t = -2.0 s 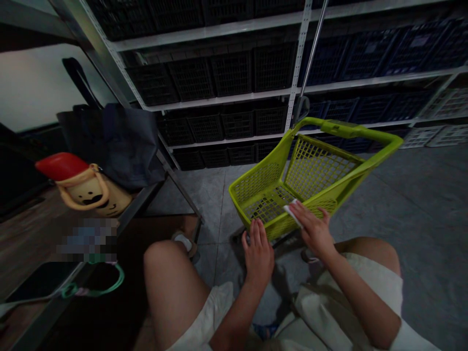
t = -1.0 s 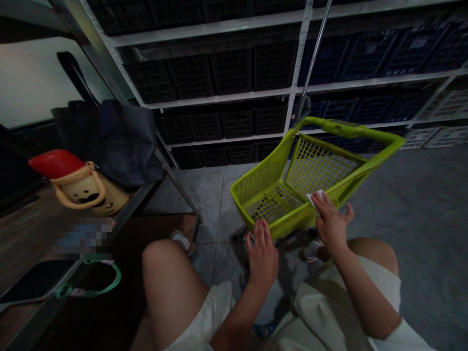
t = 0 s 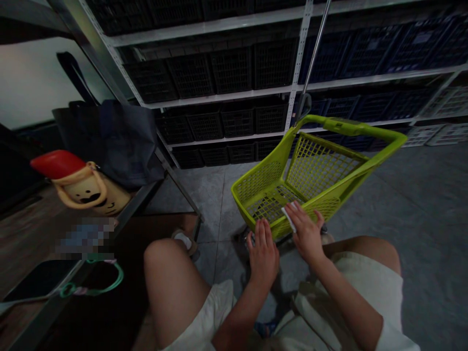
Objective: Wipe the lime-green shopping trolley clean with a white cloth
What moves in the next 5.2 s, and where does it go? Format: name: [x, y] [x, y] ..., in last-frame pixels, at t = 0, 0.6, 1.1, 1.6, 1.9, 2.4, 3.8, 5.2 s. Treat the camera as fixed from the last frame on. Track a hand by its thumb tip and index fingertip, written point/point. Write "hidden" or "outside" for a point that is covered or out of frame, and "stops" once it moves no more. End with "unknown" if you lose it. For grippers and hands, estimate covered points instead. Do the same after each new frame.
small white cloth: [290, 214] [319, 197] [288, 213] [271, 223] [297, 206] [269, 222] stops
right hand: [298, 227]/[284, 206] [325, 213]/[313, 190] [305, 227]/[285, 209] [278, 239]/[262, 218] [310, 218]/[292, 202] [276, 239]/[259, 220] [278, 238]/[264, 219] [281, 236]/[263, 220]

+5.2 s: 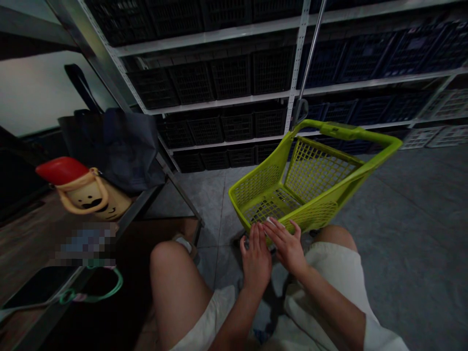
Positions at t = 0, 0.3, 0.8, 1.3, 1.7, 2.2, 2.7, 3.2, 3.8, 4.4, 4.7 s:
lime-green shopping trolley: [302, 188] [301, 189] [302, 190] [299, 189] [292, 190] [283, 192] [284, 190] [281, 190] [274, 191] [262, 193] [256, 196]
small white cloth: [270, 224] [312, 200] [300, 206] [268, 221] [294, 203] [280, 210] [341, 175] [329, 181] [293, 196] [319, 177] [311, 178]
left hand: [263, 245]/[261, 225] [263, 247]/[261, 226] [258, 247]/[257, 224] [253, 244]/[252, 224] [250, 238]/[251, 224] [249, 240]/[249, 218] [284, 231]/[286, 208] [275, 230]/[278, 208] [257, 224]/[262, 206] [252, 230]/[258, 211] [267, 233]/[268, 214]
right hand: [280, 241]/[262, 224] [316, 219]/[302, 200] [310, 224]/[293, 206] [282, 235]/[265, 220] [303, 222]/[290, 200] [290, 230]/[275, 207] [348, 194]/[333, 175] [339, 198]/[321, 182] [308, 209]/[289, 194] [325, 192]/[313, 176] [316, 199]/[302, 181]

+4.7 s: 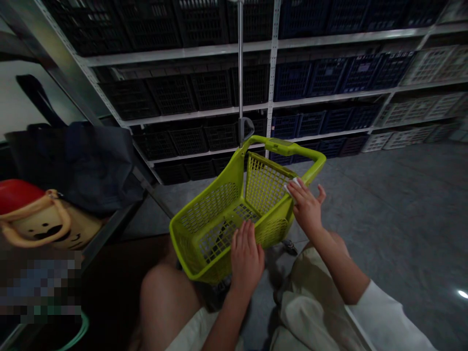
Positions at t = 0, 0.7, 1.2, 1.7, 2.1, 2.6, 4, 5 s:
small white cloth: [291, 185] [294, 183] [302, 179] [295, 184] [266, 214] [263, 215] [297, 180] [304, 177]
left hand: [254, 243]/[254, 224] [261, 244]/[258, 222] [266, 244]/[258, 221] [267, 246]/[256, 221] [262, 245]/[259, 221] [263, 244]/[259, 221] [268, 242]/[265, 219] [267, 243]/[263, 219]
right hand: [297, 205]/[283, 188] [303, 201]/[287, 186] [311, 192]/[294, 179] [305, 197]/[289, 186] [282, 221]/[263, 213] [278, 225]/[259, 217] [304, 196]/[289, 183] [313, 190]/[297, 178]

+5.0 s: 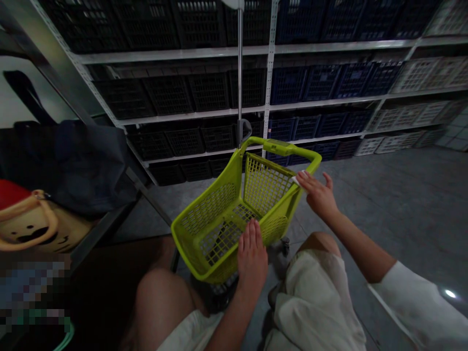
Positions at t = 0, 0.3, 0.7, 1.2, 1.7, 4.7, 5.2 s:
small white cloth: [298, 178] [263, 215] [280, 196] [284, 191] [291, 185] [259, 216] [297, 179]
left hand: [262, 245]/[258, 221] [265, 244]/[259, 221] [267, 245]/[260, 221] [265, 245]/[259, 221] [265, 245]/[259, 221] [274, 220]/[261, 212] [275, 241]/[262, 219]
right hand: [307, 191]/[292, 179] [280, 226]/[259, 217] [293, 210]/[277, 196] [295, 206]/[281, 192] [298, 200]/[284, 186] [268, 231]/[252, 218] [308, 191]/[292, 179]

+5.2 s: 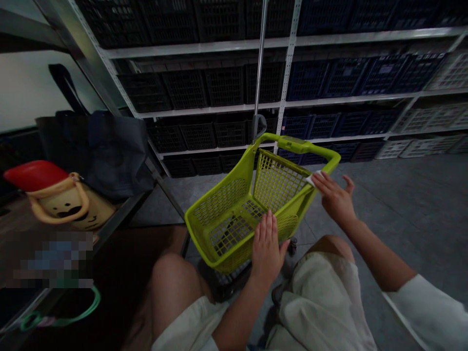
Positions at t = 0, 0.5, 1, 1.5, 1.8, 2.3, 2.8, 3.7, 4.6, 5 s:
small white cloth: [313, 178] [310, 179] [305, 182] [295, 191] [278, 206] [284, 202] [292, 193] [301, 187] [274, 210] [288, 194]
left hand: [286, 239]/[274, 216] [283, 236]/[272, 214] [283, 236]/[272, 214] [276, 237]/[272, 214] stops
right hand: [325, 192]/[308, 178] [321, 191]/[305, 179] [317, 195]/[301, 181] [311, 203]/[292, 190] [293, 218]/[277, 203] [298, 215]/[282, 199] [302, 208]/[288, 192] [315, 200]/[297, 186] [288, 226]/[268, 211] [300, 209]/[284, 194]

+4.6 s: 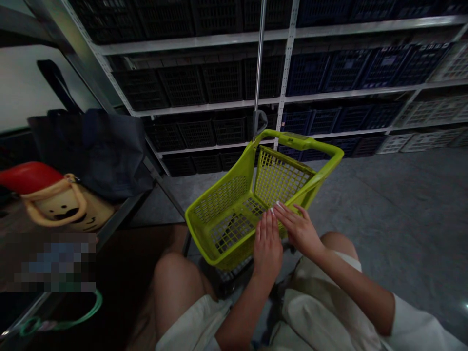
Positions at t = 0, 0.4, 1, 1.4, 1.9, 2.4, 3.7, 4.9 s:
small white cloth: [276, 209] [290, 191] [277, 208] [305, 182] [309, 180] [305, 185] [281, 203] [283, 203]
right hand: [290, 225]/[270, 210] [302, 207]/[286, 192] [286, 221]/[270, 206] [311, 200]/[300, 182] [321, 192]/[305, 179] [317, 196]/[300, 183] [296, 216]/[280, 199] [302, 215]/[281, 203]

